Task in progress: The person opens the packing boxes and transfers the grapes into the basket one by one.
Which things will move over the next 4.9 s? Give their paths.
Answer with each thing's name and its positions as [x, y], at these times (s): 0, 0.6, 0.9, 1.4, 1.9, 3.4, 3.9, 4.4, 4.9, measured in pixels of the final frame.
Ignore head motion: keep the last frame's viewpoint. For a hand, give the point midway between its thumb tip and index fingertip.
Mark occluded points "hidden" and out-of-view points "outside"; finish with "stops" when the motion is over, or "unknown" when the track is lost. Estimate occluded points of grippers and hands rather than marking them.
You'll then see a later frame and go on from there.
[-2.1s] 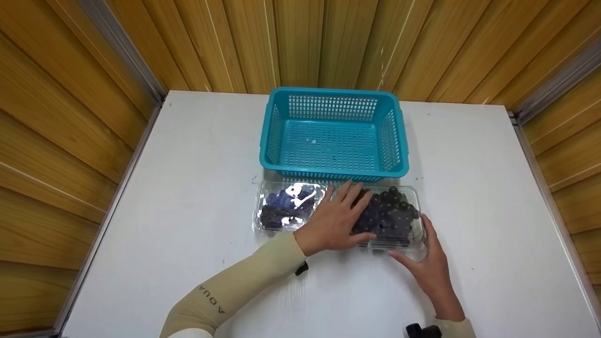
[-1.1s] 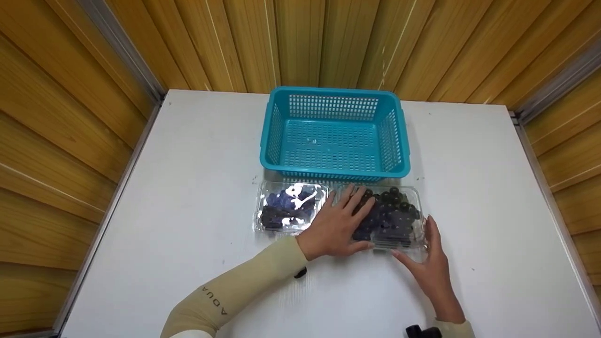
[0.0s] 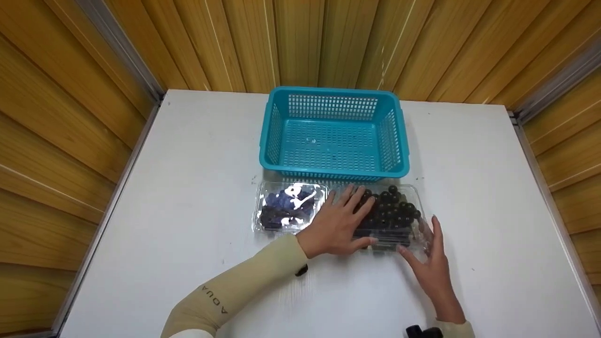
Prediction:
right hand: [423, 233] [425, 232] [423, 234] [422, 236] [422, 237] [424, 244] stops

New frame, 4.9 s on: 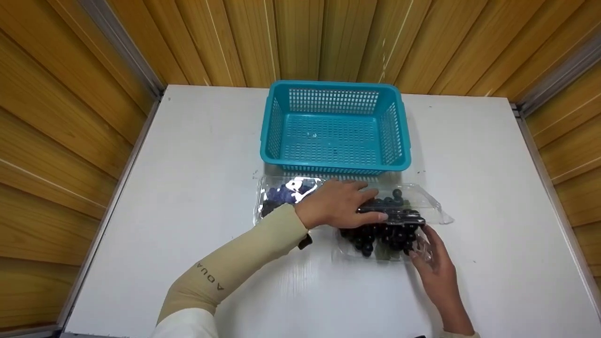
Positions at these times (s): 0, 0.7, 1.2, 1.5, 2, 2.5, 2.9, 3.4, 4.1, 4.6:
clear plastic clamshell box: [384, 222] [384, 221] [384, 222] [384, 222] [385, 221] [385, 218] [385, 216] [385, 212] stops
left hand: [386, 208] [387, 199] [391, 200] [392, 197] [395, 187] [393, 177] [391, 172] [392, 172] [392, 175] [393, 184]

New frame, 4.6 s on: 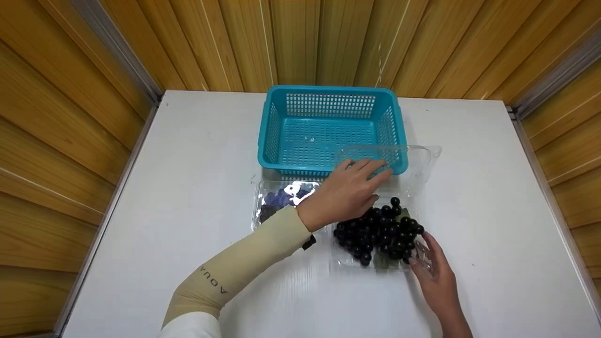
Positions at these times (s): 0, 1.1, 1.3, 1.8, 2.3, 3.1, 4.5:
left hand: [391, 188] [392, 209] [392, 212] [391, 221] [394, 230] [395, 235] [391, 238]

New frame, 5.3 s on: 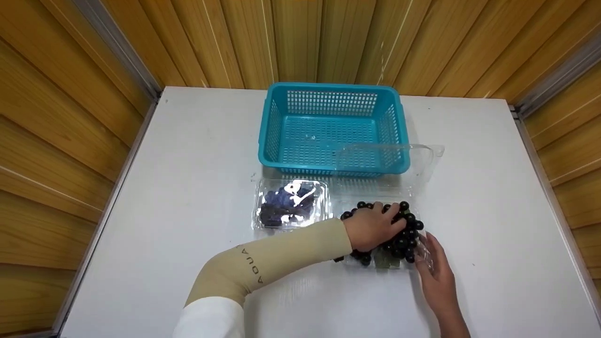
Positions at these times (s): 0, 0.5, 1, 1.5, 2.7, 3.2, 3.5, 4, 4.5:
clear plastic clamshell box: [383, 211] [382, 211] [382, 211] [382, 212] [382, 213] [381, 217] [381, 222] stops
bunch of black grapes: [380, 233] [380, 232] [380, 232] [379, 231] [383, 227] [386, 221] [388, 218] [391, 214] [393, 212]
left hand: [394, 231] [392, 231] [395, 227] [395, 226] [399, 224] [402, 223] [404, 220] [407, 219] [408, 213]
right hand: [428, 245] [427, 244] [427, 244] [428, 244] [433, 244] [433, 241] [435, 240] [447, 236] [448, 230]

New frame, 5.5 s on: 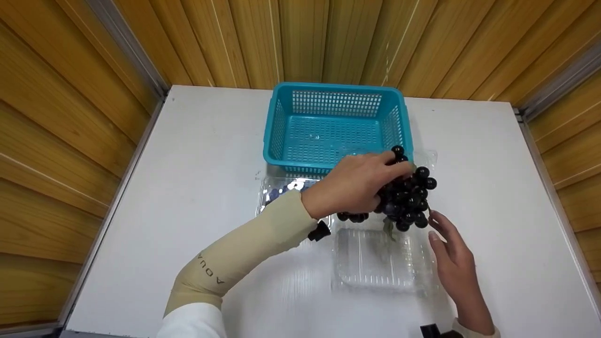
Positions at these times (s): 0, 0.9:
bunch of black grapes: [388, 192] [372, 173]
left hand: [404, 189] [381, 169]
right hand: [438, 223] [410, 220]

